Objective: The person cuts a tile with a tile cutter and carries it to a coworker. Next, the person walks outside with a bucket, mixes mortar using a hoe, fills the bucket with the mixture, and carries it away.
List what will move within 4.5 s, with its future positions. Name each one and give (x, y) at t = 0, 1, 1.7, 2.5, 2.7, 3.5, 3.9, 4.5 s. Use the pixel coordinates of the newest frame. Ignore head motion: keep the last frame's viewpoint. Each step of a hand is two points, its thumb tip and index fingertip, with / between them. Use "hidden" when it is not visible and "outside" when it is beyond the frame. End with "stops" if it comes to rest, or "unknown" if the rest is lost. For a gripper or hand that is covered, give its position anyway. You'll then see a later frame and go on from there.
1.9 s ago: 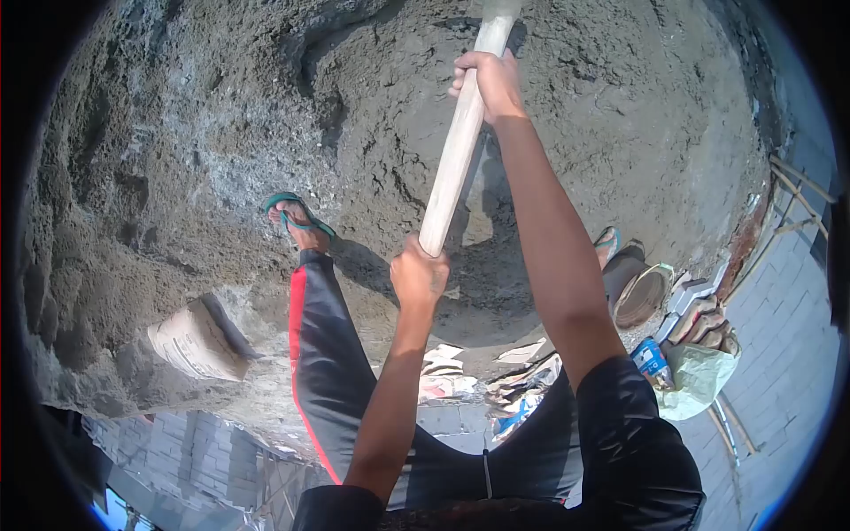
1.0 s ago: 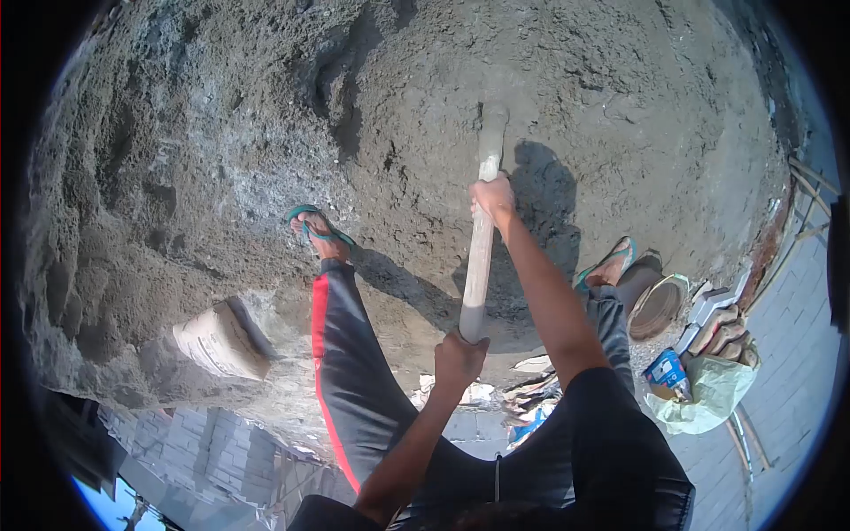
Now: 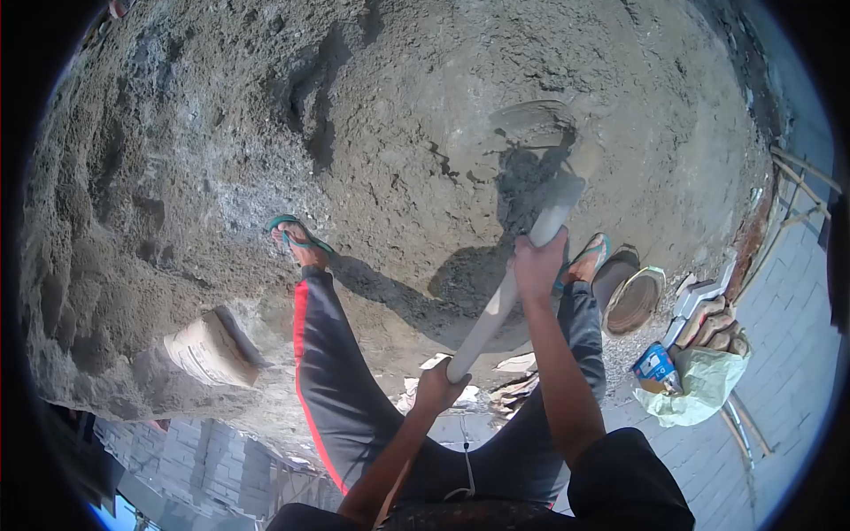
wooden-handled hoe: (529, 259) (396, 290) (412, 252) (456, 257) (442, 178) (386, 200) (433, 110) (474, 234)
left hand: (469, 377)/(457, 366) (363, 407)/(354, 400) (474, 366)/(470, 375) (483, 397)/(474, 400) (456, 296)/(449, 302) (408, 314)/(402, 314) (416, 245)/(403, 240) (456, 369)/(446, 357)
right hand: (523, 238)/(544, 228) (397, 266)/(400, 271) (397, 239)/(405, 238) (442, 253)/(460, 232) (432, 155)/(447, 148) (371, 177)/(379, 171) (422, 77)/(434, 72) (457, 229)/(474, 212)

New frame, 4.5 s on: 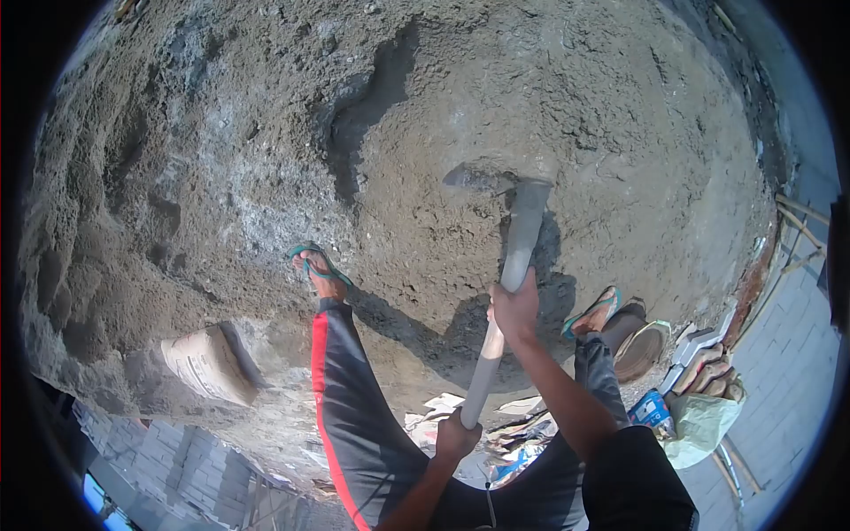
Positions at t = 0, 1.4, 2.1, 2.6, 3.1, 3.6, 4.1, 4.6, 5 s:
wooden-handled hoe: (509, 289) (374, 344) (477, 242) (467, 317) (481, 330) (435, 348) (422, 445) (507, 238) (479, 309)
left hand: (477, 415)/(467, 403) (256, 362)/(254, 350) (464, 368)/(457, 363) (468, 452)/(462, 450) (463, 454)/(457, 449) (345, 406)/(344, 395) (299, 492)/(294, 485) (469, 335)/(457, 335) (505, 414)/(479, 403)
right hand: (497, 285)/(512, 269) (377, 325)/(383, 322) (466, 217)/(469, 216) (453, 309)/(461, 296) (475, 335)/(485, 323) (456, 309)/(457, 313) (427, 430)/(430, 429) (514, 188)/(512, 192) (463, 256)/(462, 258)

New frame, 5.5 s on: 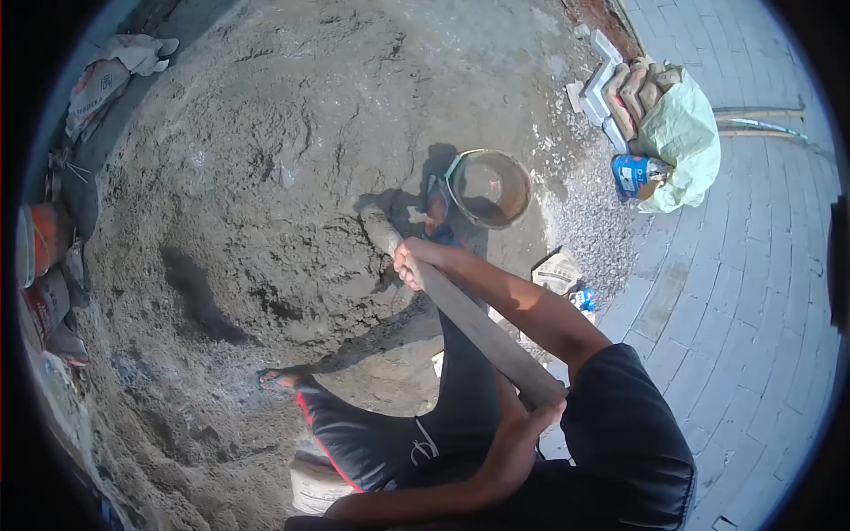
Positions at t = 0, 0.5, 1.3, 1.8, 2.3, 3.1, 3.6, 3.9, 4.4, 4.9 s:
wooden-handled hoe: (438, 285) (496, 244) (263, 318) (300, 309) (485, 285) (225, 250) (292, 305) (344, 270) (497, 273) (478, 231)
left hand: (557, 397)/(520, 361) (421, 309)/(411, 301) (286, 359)/(289, 365) (335, 354)/(348, 341) (419, 393)/(404, 386) (280, 294)/(283, 297) (296, 335)/(305, 330) (429, 297)/(422, 277) (435, 372)/(420, 348) (444, 363)/(430, 346)
right hand: (396, 263)/(401, 266) (501, 228)/(498, 229) (250, 292)/(256, 280) (294, 293)/(300, 292) (481, 270)/(486, 268) (194, 219)/(196, 196) (290, 291)/(294, 288) (318, 259)/(325, 259) (506, 237)/(505, 236) (446, 232)/(451, 220)

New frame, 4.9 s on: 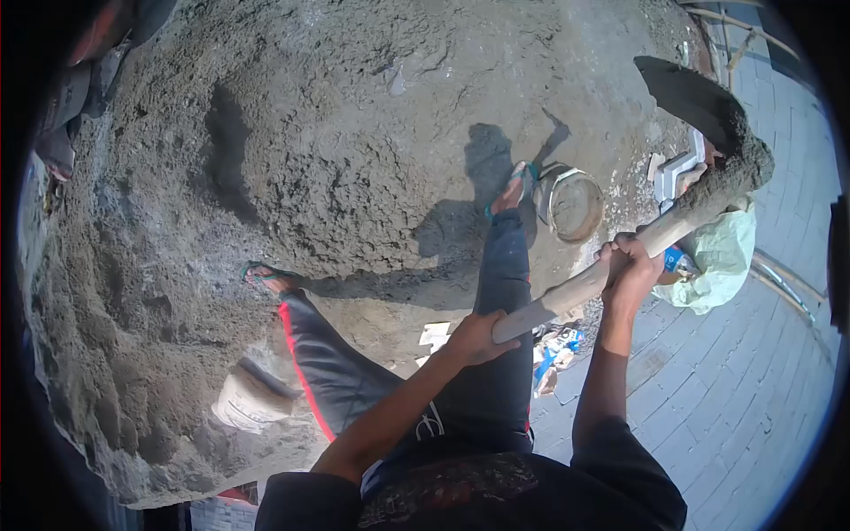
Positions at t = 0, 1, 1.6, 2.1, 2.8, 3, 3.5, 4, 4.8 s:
wooden-handled hoe: (631, 252) (452, 237) (595, 287) (659, 304) (335, 232) (333, 217) (313, 214) (334, 218) (334, 218)
dark mortar-stained bucket: (571, 204) (571, 204) (571, 204) (571, 204) (571, 204) (571, 204) (574, 208) (571, 208) (580, 250)
left hand: (514, 346)/(503, 325) (538, 288)/(529, 282) (502, 335)/(497, 305) (526, 362)/(518, 345) (344, 285)/(343, 291) (328, 279)/(318, 279) (305, 285)/(288, 285) (611, 212)/(599, 198) (531, 492)/(532, 488)
right hand: (626, 241)/(630, 233) (417, 211)/(421, 216) (615, 264)/(613, 264) (652, 309)/(654, 305) (329, 251)/(335, 256) (459, 239)/(465, 233) (580, 184)/(575, 173) (603, 250)/(602, 248) (611, 292)/(617, 277)

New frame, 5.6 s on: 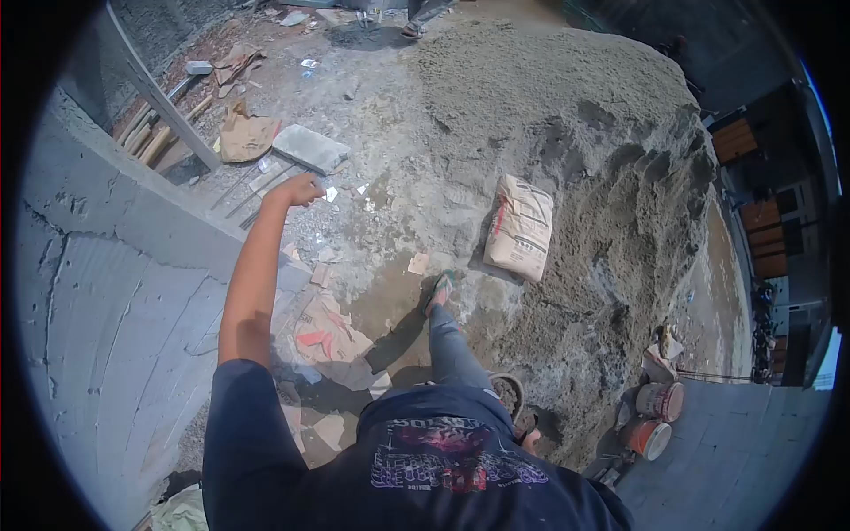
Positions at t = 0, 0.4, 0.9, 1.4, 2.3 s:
dark mortar-stained bucket: (505, 398) (505, 246) (464, 121) (431, 62) (435, 7)
left hand: (324, 195)/(318, 193) (251, 102)/(245, 113) (240, 69)/(232, 80) outside outside
right hand: (529, 419)/(525, 423) (536, 263)/(528, 263) (479, 131)/(485, 135) (447, 57)/(448, 64) (449, 1)/(443, 7)

